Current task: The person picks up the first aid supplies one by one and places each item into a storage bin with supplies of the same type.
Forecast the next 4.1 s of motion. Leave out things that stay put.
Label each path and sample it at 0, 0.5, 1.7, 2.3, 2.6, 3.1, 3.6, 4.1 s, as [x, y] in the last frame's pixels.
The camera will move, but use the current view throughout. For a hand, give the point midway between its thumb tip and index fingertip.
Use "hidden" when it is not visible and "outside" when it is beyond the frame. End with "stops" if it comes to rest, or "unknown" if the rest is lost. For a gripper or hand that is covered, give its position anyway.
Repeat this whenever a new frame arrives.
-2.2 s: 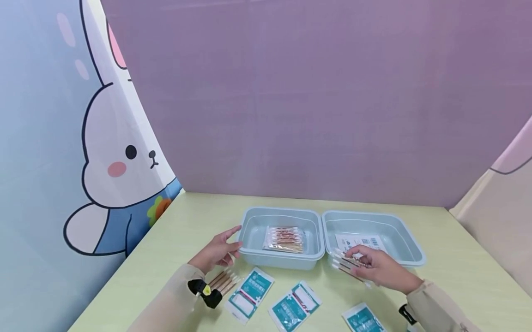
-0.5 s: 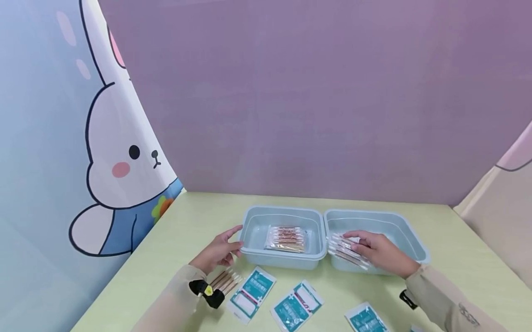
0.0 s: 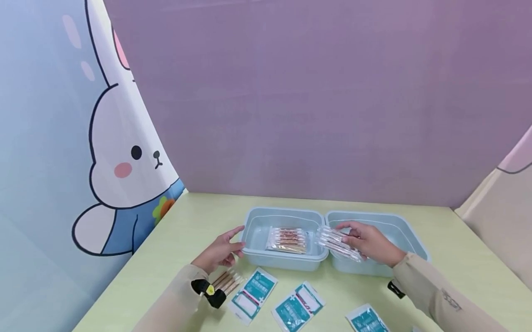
clear packet of cotton swabs: [341, 244] [328, 237] [307, 215] [295, 211] [287, 210] [284, 213] [284, 221] [283, 224]
right hand: [337, 234] [325, 228] [313, 209] [300, 205] [291, 207] [287, 208] [287, 215] [286, 220]

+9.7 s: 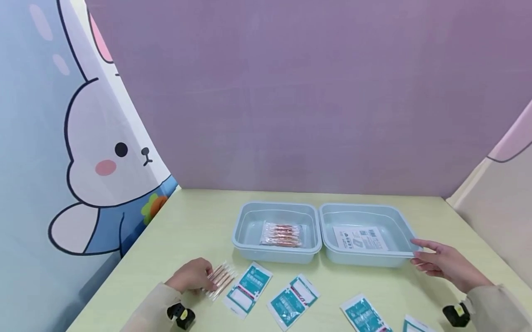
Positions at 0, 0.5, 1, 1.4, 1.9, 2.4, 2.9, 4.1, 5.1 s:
clear packet of cotton swabs: [220, 280] [226, 277] [233, 273] [252, 262] [258, 240] [262, 226] [268, 217] [273, 219] [280, 233]
left hand: [211, 286] [220, 282] [229, 273] [246, 261] [252, 239] [256, 226] [262, 219] [262, 223] [267, 214]

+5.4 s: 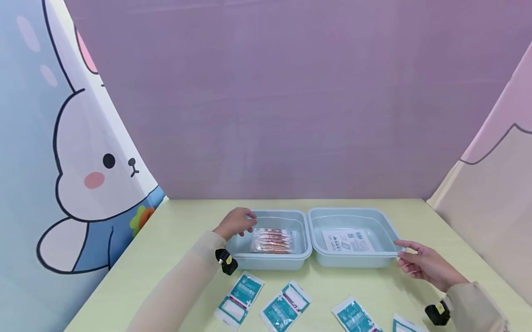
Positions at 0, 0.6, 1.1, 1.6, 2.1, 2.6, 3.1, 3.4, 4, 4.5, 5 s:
teal and white bandage packet: [240, 300] [240, 300] [240, 300] [240, 300] [240, 300] [241, 299] [243, 301] [249, 300] [255, 298] [267, 287] [282, 275]
left hand: [255, 222] [277, 247] [264, 259] [240, 279] [227, 296] [230, 304] [231, 308] [240, 308] [246, 304] [258, 292] [274, 285]

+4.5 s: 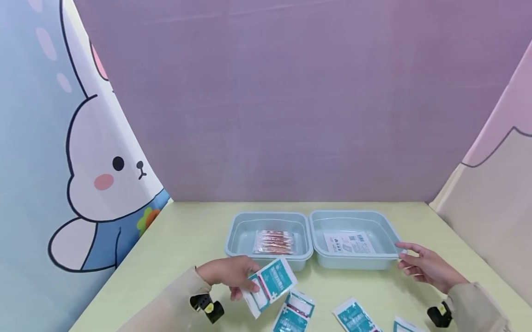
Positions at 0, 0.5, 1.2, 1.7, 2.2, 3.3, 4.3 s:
teal and white bandage packet: [269, 287] [283, 276] [287, 265] [288, 263] [298, 261] [294, 241] [323, 214]
left hand: [259, 292] [275, 284] [280, 272] [282, 269] [288, 269] [287, 252] [315, 226]

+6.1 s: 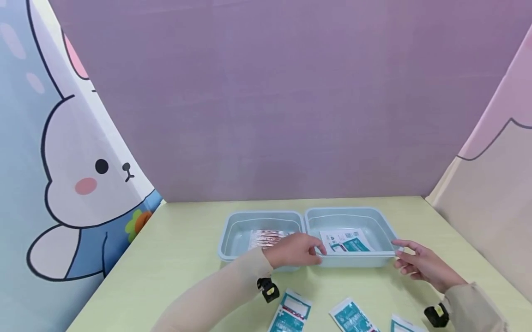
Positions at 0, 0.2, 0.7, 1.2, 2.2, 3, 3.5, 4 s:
teal and white bandage packet: [290, 314] [290, 314] [290, 314] [290, 316] [290, 321] [305, 316] [321, 302] [331, 266]
left hand: [322, 261] [314, 284] [304, 302] [299, 311] [288, 320] [304, 299] [312, 279] [317, 243]

